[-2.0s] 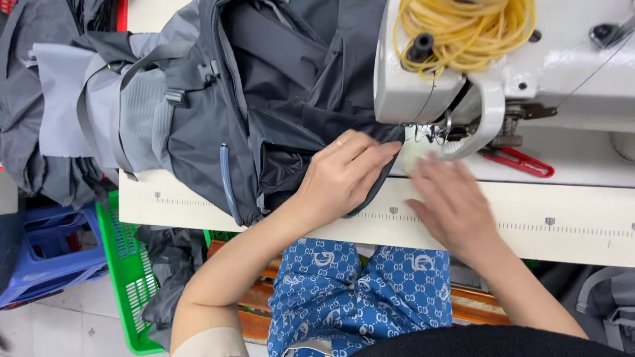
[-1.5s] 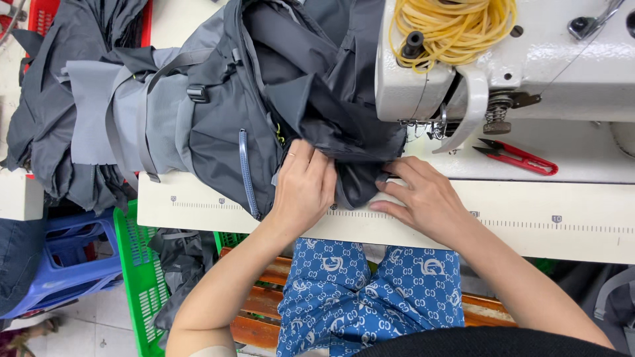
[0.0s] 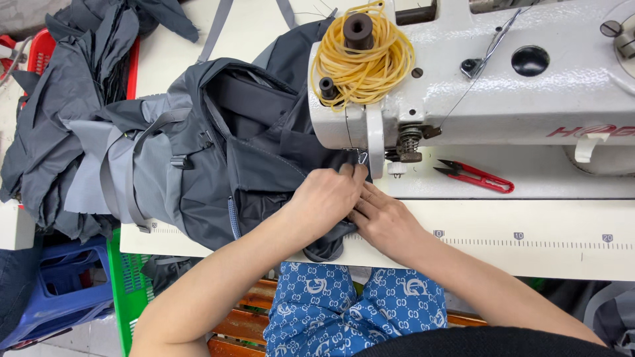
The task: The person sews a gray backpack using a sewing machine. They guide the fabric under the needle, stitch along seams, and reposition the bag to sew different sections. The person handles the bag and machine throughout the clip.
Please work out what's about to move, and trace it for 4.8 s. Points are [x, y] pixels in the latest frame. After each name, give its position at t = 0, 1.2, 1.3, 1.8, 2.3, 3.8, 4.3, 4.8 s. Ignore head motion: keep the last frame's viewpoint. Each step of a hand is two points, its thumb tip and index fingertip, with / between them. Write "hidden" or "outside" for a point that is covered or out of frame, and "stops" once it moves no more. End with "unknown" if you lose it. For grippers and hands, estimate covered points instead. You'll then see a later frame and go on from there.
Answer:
gray backpack: [218, 149] [220, 147] [220, 149] [224, 146] [222, 145] [234, 178] [274, 182] [246, 173]
left hand: [347, 182]/[352, 169] [358, 182]/[362, 159] [356, 184]/[362, 161] [362, 178]/[365, 161] [361, 220]/[373, 217] [360, 217]/[364, 197] [300, 193]/[312, 169] [349, 201]/[351, 185]
right hand: [356, 224]/[348, 208] [357, 212]/[355, 205] [359, 215]/[357, 210] [367, 211]/[367, 210] [353, 217]/[357, 208] [353, 238]/[348, 221] [355, 236]/[344, 217] [357, 234]/[350, 221]

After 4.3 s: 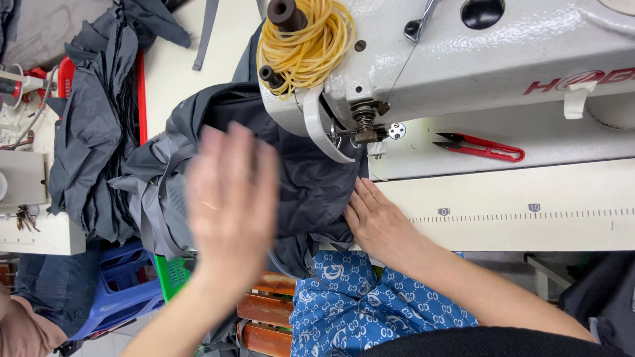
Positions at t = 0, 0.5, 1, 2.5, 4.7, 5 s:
gray backpack: [268, 174] [235, 168] [232, 168] [228, 161] [226, 155] [215, 153]
left hand: [275, 182]/[285, 157] [342, 186]/[343, 169] [347, 191]/[355, 163] [353, 181]/[357, 145] [343, 168]/[352, 141] [342, 167]/[349, 147]
right hand: [354, 220]/[341, 203] [354, 219]/[345, 206] [358, 220]/[351, 211] [355, 209]/[352, 207] [590, 163]/outside [359, 184]/[354, 171]

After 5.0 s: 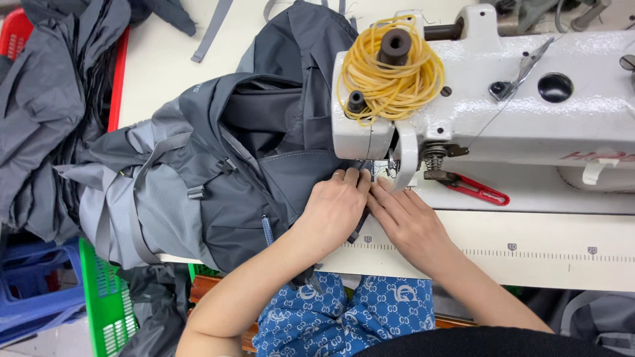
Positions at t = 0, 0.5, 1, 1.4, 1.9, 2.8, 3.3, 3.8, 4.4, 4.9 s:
gray backpack: [228, 159] [232, 159] [233, 159] [237, 157] [237, 156] [229, 159] [232, 167] [201, 152] [231, 181] [243, 187]
left hand: [356, 190]/[364, 171] [355, 186]/[365, 171] [356, 199]/[363, 181] [362, 199]/[368, 184] [366, 199]/[371, 179] [362, 221]/[372, 211] [183, 122]/[226, 104] [202, 294]/[215, 312] [284, 287]/[288, 266] [312, 266]/[313, 263]
right hand: [379, 209]/[375, 197] [525, 201]/[530, 198] [577, 196]/[597, 204] [373, 207]/[372, 203] [375, 199]/[372, 199] [364, 203]/[369, 190] [354, 224]/[351, 205] [358, 219]/[360, 211] [345, 228]/[347, 219] [312, 277]/[299, 279]

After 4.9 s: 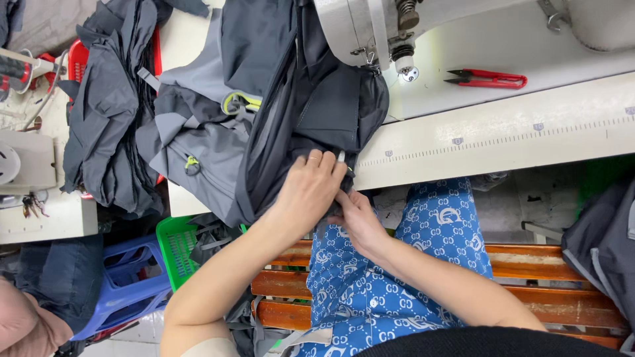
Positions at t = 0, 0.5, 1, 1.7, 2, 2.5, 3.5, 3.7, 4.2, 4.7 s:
gray backpack: [260, 114] [262, 113] [263, 112] [265, 104] [261, 98] [256, 96] [259, 92] [261, 102] [263, 87] [257, 89]
left hand: [330, 171]/[331, 170] [329, 169]/[331, 168] [342, 100]/[351, 88] [349, 101]/[362, 89] [361, 100]/[365, 99] [360, 97]/[367, 99] [353, 97]/[354, 105] [366, 110]/[365, 109] [358, 102]/[358, 113] [366, 100]/[363, 106]
right hand: [336, 190]/[326, 196] [361, 140]/[359, 137] [376, 137]/[376, 136] [381, 115]/[379, 112] [382, 114]/[382, 114] [382, 121]/[390, 121] [379, 140]/[380, 128] [383, 140]/[379, 127] [384, 120]/[382, 116] [385, 124]/[389, 123]

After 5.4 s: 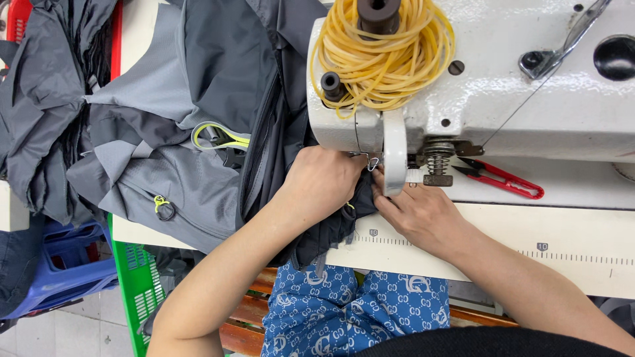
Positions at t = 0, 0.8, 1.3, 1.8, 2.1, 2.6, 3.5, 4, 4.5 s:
gray backpack: [228, 134] [224, 136] [220, 136] [225, 126] [221, 127] [220, 124] [223, 125] [222, 120] [222, 120]
left hand: [352, 162]/[358, 165] [349, 163]/[359, 165] [349, 162]/[360, 163] [349, 168]/[352, 173] [352, 161]/[352, 170] [353, 161]/[350, 174] [355, 164]/[351, 176] [358, 161]/[347, 169] [361, 164]/[348, 177]
right hand: [381, 197]/[378, 196] [378, 195]/[378, 199] [377, 194]/[376, 195] [388, 197]/[391, 201] [399, 204]/[396, 206] [398, 194]/[389, 195] [389, 190]/[379, 182] [379, 196]/[376, 188] [378, 200]/[379, 191]

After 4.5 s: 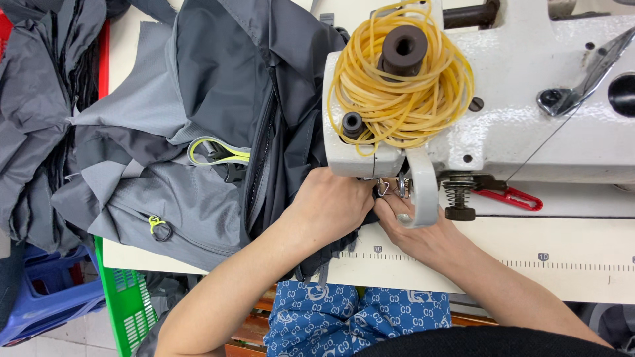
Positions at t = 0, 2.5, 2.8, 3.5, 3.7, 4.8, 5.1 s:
gray backpack: [223, 144] [219, 148] [220, 168] [218, 169] [221, 163] [211, 162] [190, 198]
left hand: [367, 185]/[354, 197] [359, 192]/[368, 185] [354, 201]/[359, 191] [333, 233]/[351, 225] [331, 211]/[340, 210] [289, 259]/[274, 253] [302, 276]/[320, 278]

